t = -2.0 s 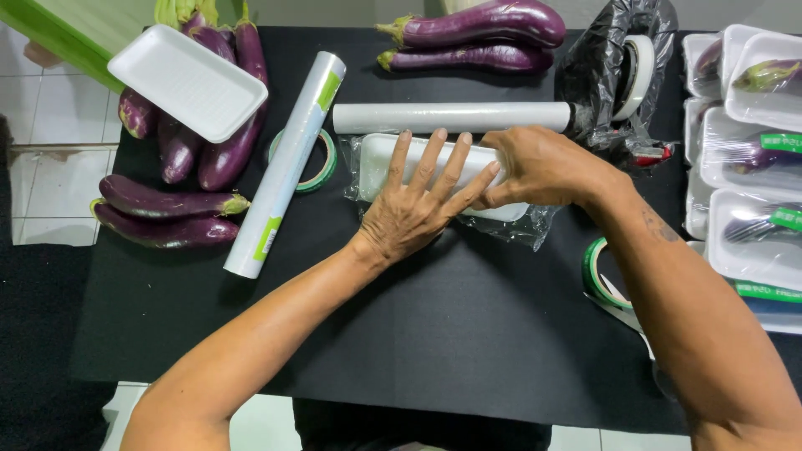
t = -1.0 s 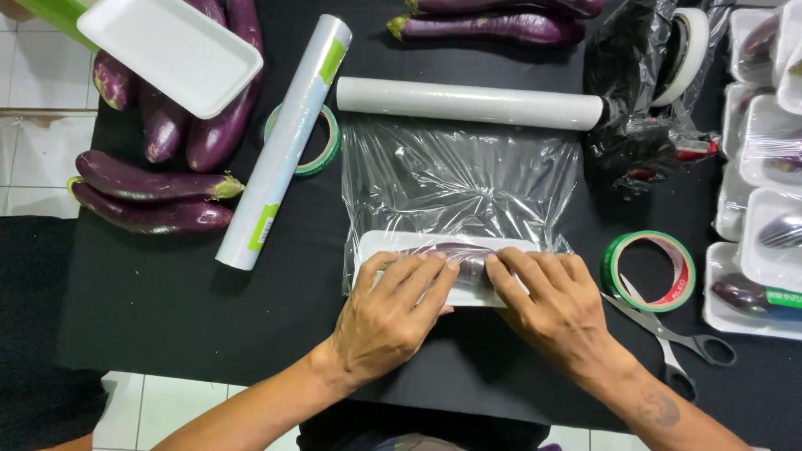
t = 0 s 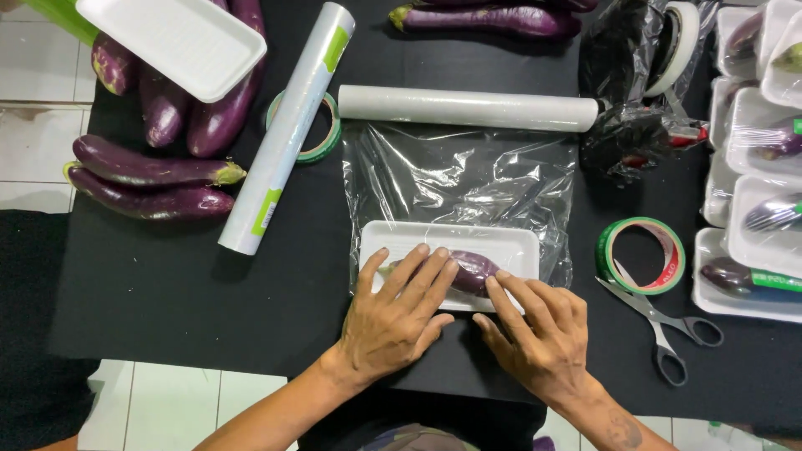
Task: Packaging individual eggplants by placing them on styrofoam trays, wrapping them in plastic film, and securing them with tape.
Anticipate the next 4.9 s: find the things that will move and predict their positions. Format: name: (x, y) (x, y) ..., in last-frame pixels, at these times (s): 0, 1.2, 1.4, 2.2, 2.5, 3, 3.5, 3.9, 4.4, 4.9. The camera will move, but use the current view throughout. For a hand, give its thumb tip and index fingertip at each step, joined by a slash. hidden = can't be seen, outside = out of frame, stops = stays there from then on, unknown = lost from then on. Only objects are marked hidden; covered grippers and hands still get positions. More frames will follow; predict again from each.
white styrofoam tray with an eggplant in film: (449, 266) (444, 265) (444, 265) (444, 265) (444, 265) (444, 265) (439, 252) (442, 252) (446, 250) (449, 257)
left hand: (452, 311)/(453, 264) (345, 269)/(327, 229) (328, 265)/(312, 229) (338, 266)/(331, 234) (341, 266)/(337, 236) (327, 251)/(330, 216) (326, 255)/(340, 221) (337, 258)/(347, 225) (352, 244)/(366, 224) (356, 236)/(361, 219)
right hand: (476, 309)/(491, 285) (586, 236)/(592, 214) (581, 268)/(580, 262) (573, 264)/(572, 261) (588, 270)/(585, 266) (446, 317)/(455, 273) (459, 285)/(436, 239) (447, 269)/(432, 230) (465, 257)/(450, 241) (467, 259)/(452, 251)

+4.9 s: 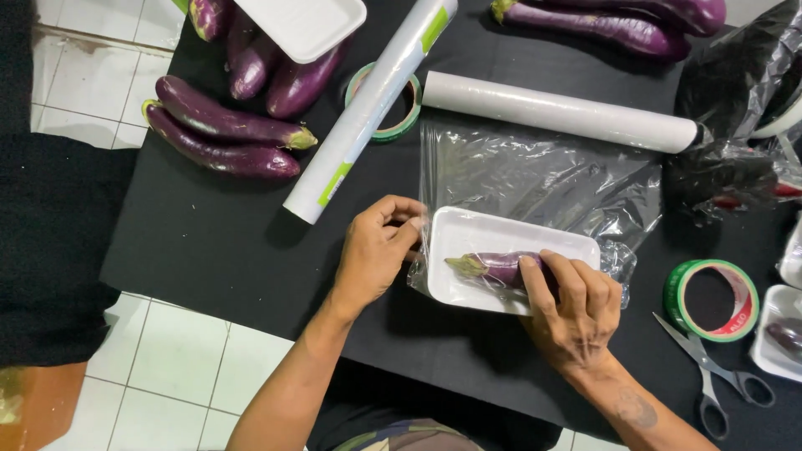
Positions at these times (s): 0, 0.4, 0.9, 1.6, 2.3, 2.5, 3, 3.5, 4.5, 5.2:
left hand: (419, 224)/(425, 207) (442, 225)/(445, 217) (434, 209)/(438, 204) (440, 211)/(442, 206) (419, 229)/(435, 195) (413, 220)/(432, 199) (426, 204)/(433, 197) (440, 193)/(449, 195) (407, 265)/(402, 265) (411, 237)/(397, 238)
right hand: (532, 268)/(521, 258) (526, 273)/(524, 258) (524, 275)/(528, 255) (521, 273)/(526, 255) (520, 273)/(518, 254) (520, 270)/(517, 255) (515, 272)/(503, 254) (514, 270)/(504, 254) (512, 267)/(506, 252) (499, 274)/(507, 252)

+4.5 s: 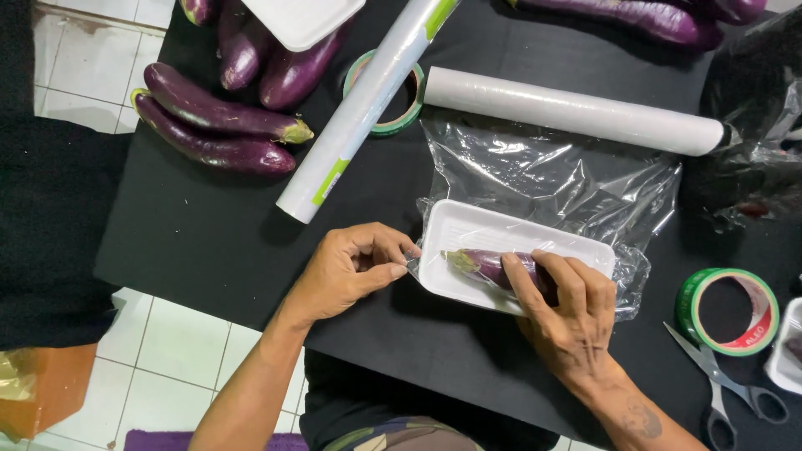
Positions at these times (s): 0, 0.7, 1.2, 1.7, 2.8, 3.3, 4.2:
left hand: (405, 267)/(399, 267) (410, 236)/(396, 236) (405, 228)/(395, 233) (410, 234)/(412, 230) (419, 230)/(411, 177) (388, 204)/(403, 177) (428, 195)/(430, 164)
right hand: (515, 271)/(509, 257) (502, 277)/(511, 256) (525, 277)/(508, 261) (520, 278)/(509, 263) (502, 297)/(496, 263) (510, 296)/(498, 264) (494, 299)/(499, 262)

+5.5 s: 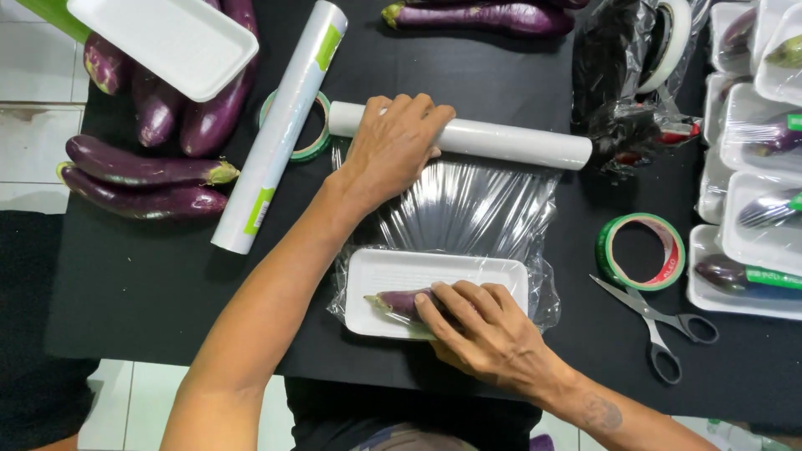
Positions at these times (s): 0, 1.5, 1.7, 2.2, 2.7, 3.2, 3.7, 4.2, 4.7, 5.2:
black-handled scissors: (649, 314) (673, 366) (667, 316) (629, 266) (607, 255) (591, 251) (580, 250) (580, 247) (585, 245) (575, 247)
left hand: (434, 147)/(444, 120) (551, 220)/(550, 239) (547, 224)/(553, 235) (568, 214)/(564, 229) (577, 218)/(570, 228) (581, 227)/(566, 226) (498, 160)/(533, 119) (469, 144)/(487, 125) (471, 143)/(493, 122) (512, 157)/(563, 158)
right hand: (432, 325)/(420, 298) (669, 414)/(661, 379) (667, 364)/(655, 318) (633, 300)/(623, 289) (608, 282)/(611, 287) (594, 281)/(581, 278) (595, 282)/(560, 273) (597, 274)/(564, 273) (599, 269)/(567, 263) (591, 278)/(572, 273)

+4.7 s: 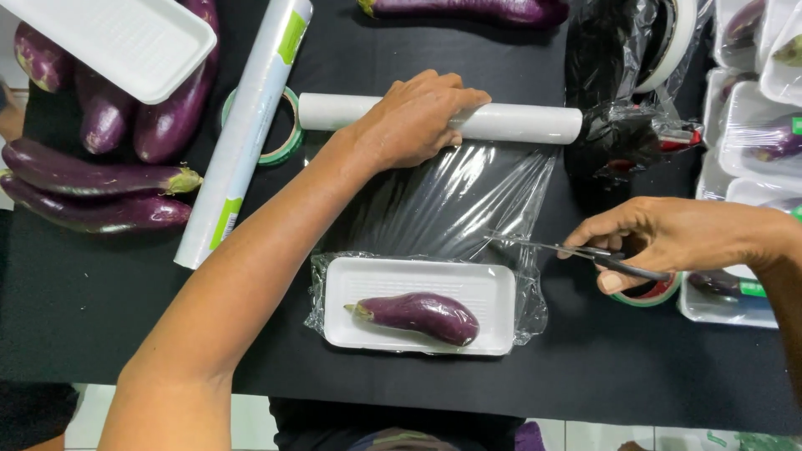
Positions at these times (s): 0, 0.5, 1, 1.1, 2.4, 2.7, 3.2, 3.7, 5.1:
black-handled scissors: (576, 252) (566, 253) (566, 257) (561, 254) (529, 246) (514, 243) (510, 242) (503, 242) (426, 239)
left hand: (456, 141)/(480, 118) (501, 157)/(555, 159) (510, 208)/(512, 230) (512, 208)/(515, 231) (434, 132)/(461, 103) (435, 131)/(463, 100) (472, 343)/(485, 332) (475, 344)/(476, 341) (475, 342)/(472, 337)
right hand: (591, 282)/(558, 270) (583, 290)/(562, 282) (581, 300)/(567, 285) (578, 299)/(563, 283) (541, 286)/(520, 279) (528, 280)/(512, 277) (520, 279)/(493, 263) (506, 281)/(490, 270) (430, 277)/(434, 264)

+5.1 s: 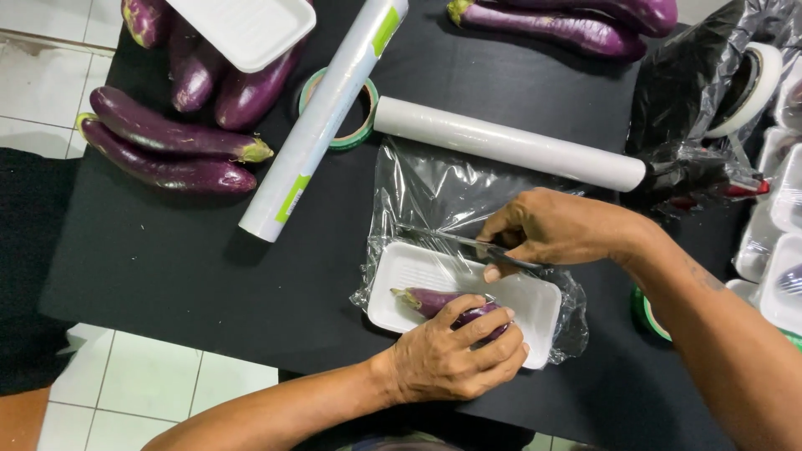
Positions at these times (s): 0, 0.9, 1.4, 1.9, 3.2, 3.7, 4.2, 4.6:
unwrapped white roll of plastic film: (509, 144) (509, 144) (509, 144) (509, 144) (501, 100) (503, 102) (504, 99) (512, 104)
black-handled scissors: (479, 246) (422, 232) (403, 221) (679, 392) (645, 386) stops
left hand: (522, 352)/(520, 347) (520, 350)/(517, 349) (522, 354)/(511, 356) (502, 333)/(524, 318) (470, 116)/(504, 69) (469, 117)/(504, 70) (472, 109)/(497, 69) (438, 183)/(420, 161)
right hand: (485, 282)/(483, 271) (422, 269)/(432, 254) (413, 258)/(429, 230) (663, 445)/(719, 412) (531, 195)/(532, 200) (522, 163)/(521, 173) (571, 225)/(580, 240) (564, 223)/(577, 243)

